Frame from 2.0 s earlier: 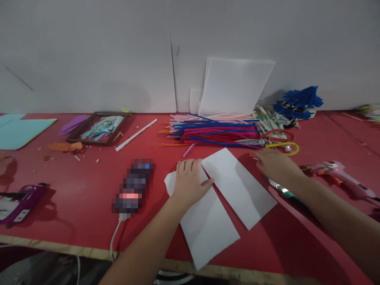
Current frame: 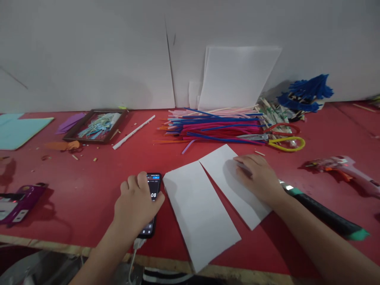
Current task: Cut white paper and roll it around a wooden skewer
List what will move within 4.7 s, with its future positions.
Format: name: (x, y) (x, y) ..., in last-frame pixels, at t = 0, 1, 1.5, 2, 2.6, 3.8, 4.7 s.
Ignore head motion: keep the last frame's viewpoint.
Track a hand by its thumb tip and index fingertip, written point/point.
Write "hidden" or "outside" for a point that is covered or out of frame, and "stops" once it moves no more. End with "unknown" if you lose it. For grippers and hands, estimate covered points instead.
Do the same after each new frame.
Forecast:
white sheet with clipped corner: (201, 211) (200, 212) (197, 209) (198, 206) (203, 191) (224, 204) (231, 204)
white rectangular sheet: (236, 184) (239, 192) (235, 47) (221, 96) stops
left hand: (154, 190)/(143, 178) (193, 179)/(190, 167) (197, 190)/(199, 168) (199, 198)/(201, 172) (161, 170)/(158, 168) (195, 201)/(192, 175) (228, 249)/(217, 200)
right hand: (238, 166)/(232, 161) (230, 169)/(244, 166) (235, 46)/(235, 35) (214, 90)/(208, 82) (211, 161)/(204, 157) unknown

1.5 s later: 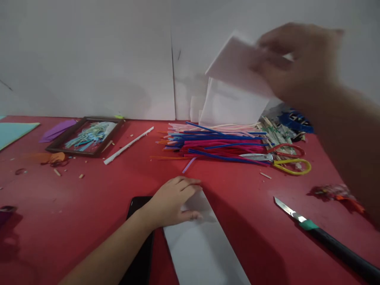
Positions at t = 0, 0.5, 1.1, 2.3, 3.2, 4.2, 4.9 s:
white sheet with clipped corner: (202, 247) (204, 244) (211, 225) (237, 245) (242, 240) (241, 261) (241, 269)
white rectangular sheet: (249, 67) (226, 112) stops
short wooden stick: (265, 175) (265, 175) (265, 175) (265, 175) hidden (232, 216) (224, 205)
left hand: (201, 218)/(202, 191) (204, 231)/(205, 195) (160, 193)/(156, 189) (199, 234)/(194, 199) outside/(222, 230) (194, 234)/(205, 217) outside/(233, 240)
right hand: (249, 66)/(247, 55) (218, 106)/(211, 97) (219, 187)/(211, 180) unknown

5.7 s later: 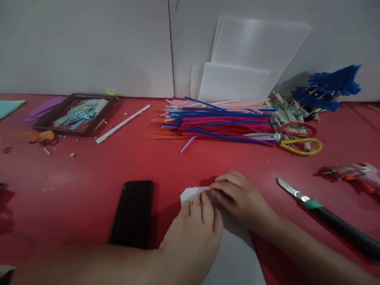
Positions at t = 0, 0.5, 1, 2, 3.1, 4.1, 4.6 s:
left hand: (215, 238)/(214, 205) (217, 227)/(217, 208) (230, 256)/(218, 211) (234, 262)/(218, 210) (233, 257)/(219, 208) (229, 256)/(216, 207) (229, 255)/(216, 208)

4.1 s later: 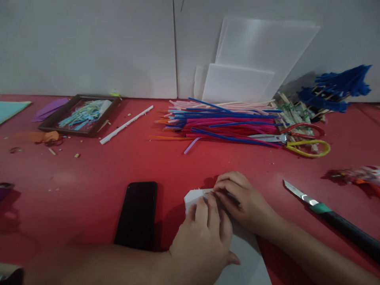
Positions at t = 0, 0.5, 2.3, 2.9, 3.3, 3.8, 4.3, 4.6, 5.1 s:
black and green utility knife: (336, 220) (336, 220) (313, 195) (261, 194) (267, 191) (258, 188) (260, 188) (260, 188) (265, 187)
left hand: (235, 260)/(221, 209) (234, 259)/(221, 210) (237, 255)/(219, 211) (235, 255)/(219, 212) (233, 255)/(219, 212) (235, 254)/(218, 214) (235, 253)/(218, 214) (236, 254)/(219, 216) (230, 242)/(221, 212)
right hand: (219, 190)/(214, 194) (219, 190)/(214, 193) (290, 187)/(287, 193) (236, 187)/(238, 194) (243, 185)/(239, 192) (238, 193)/(231, 196) (239, 194)/(237, 199) (236, 196)/(236, 199) (238, 198)/(234, 200)

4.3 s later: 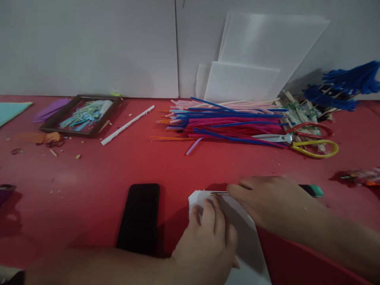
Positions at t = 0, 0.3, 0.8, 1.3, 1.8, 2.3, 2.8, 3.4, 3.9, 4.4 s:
black and green utility knife: (267, 191) (267, 190) (272, 190) (278, 189) (278, 189) (275, 190) (272, 190) (268, 191) (268, 191) (272, 191)
left hand: (240, 257)/(223, 216) (242, 258)/(223, 219) (235, 246)/(226, 215) (230, 236)/(224, 212) (228, 235)/(224, 213) (228, 231)/(224, 213) (233, 236)/(226, 214) (240, 257)/(224, 218) stops

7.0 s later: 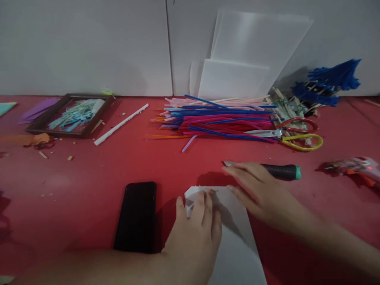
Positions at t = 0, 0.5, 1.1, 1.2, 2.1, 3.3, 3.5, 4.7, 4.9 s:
white sheet with clipped corner: (226, 240) (235, 242) (250, 237) (251, 235) (250, 240) stops
short wooden stick: (213, 191) (215, 190) (219, 188) (229, 189) (211, 196) hidden hidden (211, 194) (211, 195)
left hand: (209, 229)/(215, 209) (207, 255)/(216, 210) (218, 237)/(220, 219) (217, 237)/(219, 221) (227, 242)/(216, 214) (218, 229)/(218, 213) (217, 229)/(217, 211) (225, 231)/(220, 213) (226, 233)/(220, 213)
right hand: (232, 183)/(221, 168) (213, 186)/(206, 183) (230, 185)/(224, 187) (237, 187)/(230, 189) (219, 193)/(212, 198) (218, 195)/(212, 199) stops

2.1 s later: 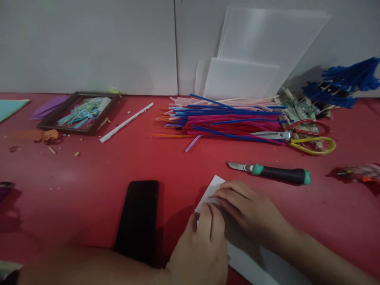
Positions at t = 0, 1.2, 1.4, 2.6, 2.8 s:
left hand: (228, 245)/(218, 216) (220, 231)/(221, 215) (218, 231)/(219, 213) (227, 233)/(223, 215) (228, 235)/(223, 215)

